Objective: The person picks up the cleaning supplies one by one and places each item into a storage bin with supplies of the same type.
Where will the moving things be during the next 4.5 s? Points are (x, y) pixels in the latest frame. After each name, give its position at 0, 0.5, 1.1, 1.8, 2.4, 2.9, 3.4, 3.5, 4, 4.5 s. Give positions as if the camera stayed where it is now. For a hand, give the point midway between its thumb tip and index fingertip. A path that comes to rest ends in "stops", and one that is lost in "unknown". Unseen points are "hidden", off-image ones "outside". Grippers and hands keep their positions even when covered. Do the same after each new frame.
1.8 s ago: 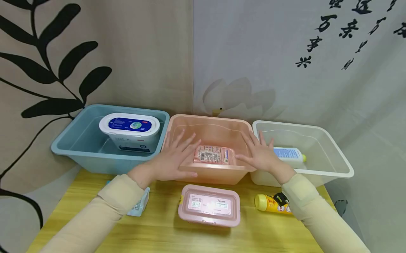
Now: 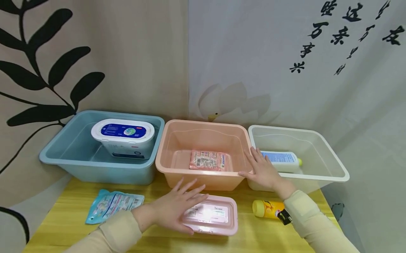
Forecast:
pink lidded box: (206, 214) (206, 214) (206, 214) (207, 215) (207, 216) (209, 219) (202, 212) (199, 209) (188, 192) (174, 168)
right hand: (238, 160) (239, 162) (243, 170) stops

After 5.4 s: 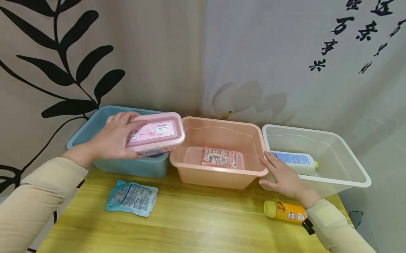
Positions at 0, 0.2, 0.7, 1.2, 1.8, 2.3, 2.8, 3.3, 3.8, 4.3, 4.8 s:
pink lidded box: (152, 134) (147, 131) (141, 132) (141, 131) (140, 130) (138, 132) (140, 137) (140, 140) (139, 142) (141, 144) (143, 148)
left hand: (140, 137) (135, 134) (129, 132) (133, 130) (129, 129) (127, 132) (130, 138) (130, 140) (128, 142) (130, 145) (133, 138)

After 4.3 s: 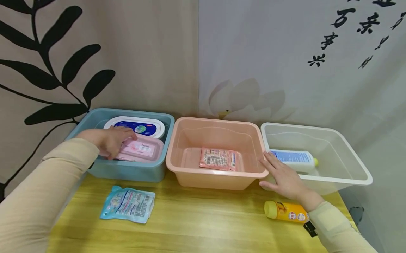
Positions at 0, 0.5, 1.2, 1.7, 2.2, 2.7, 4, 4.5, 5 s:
left hand: (123, 150) (126, 142) (132, 130) (132, 137) (129, 146) (123, 153) (122, 195) (131, 205) (139, 209)

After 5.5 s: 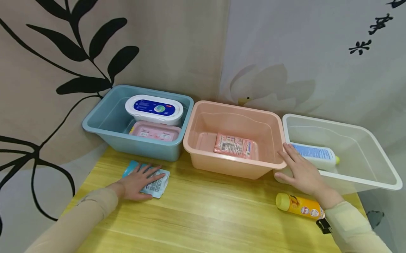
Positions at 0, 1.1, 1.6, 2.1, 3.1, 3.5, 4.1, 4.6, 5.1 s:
light blue refill pouch: (146, 179) (147, 180) (149, 178) (150, 176) (160, 170) (163, 154) (172, 139) (183, 130) (193, 127)
left hand: (156, 185) (160, 179) (163, 180) (164, 177) (175, 174) (179, 159) (188, 144) (199, 135) (210, 132)

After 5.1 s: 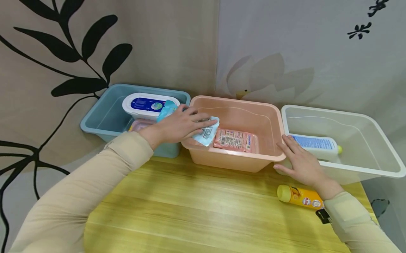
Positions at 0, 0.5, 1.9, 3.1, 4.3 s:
light blue refill pouch: (188, 123) (198, 122) (214, 129) (215, 143) (215, 143)
left hand: (206, 128) (216, 126) (231, 127) (227, 125) (192, 131)

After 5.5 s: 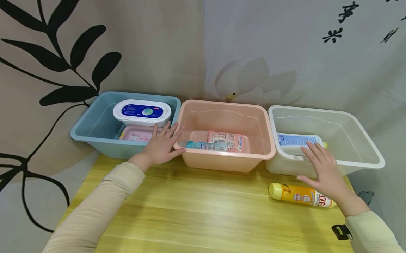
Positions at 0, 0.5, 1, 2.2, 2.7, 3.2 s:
yellow detergent bottle: (302, 195) (302, 195) (302, 195) (303, 193) (306, 193) (313, 196)
right hand: (295, 161) (315, 181) (317, 189) (311, 195) (319, 198) (330, 199)

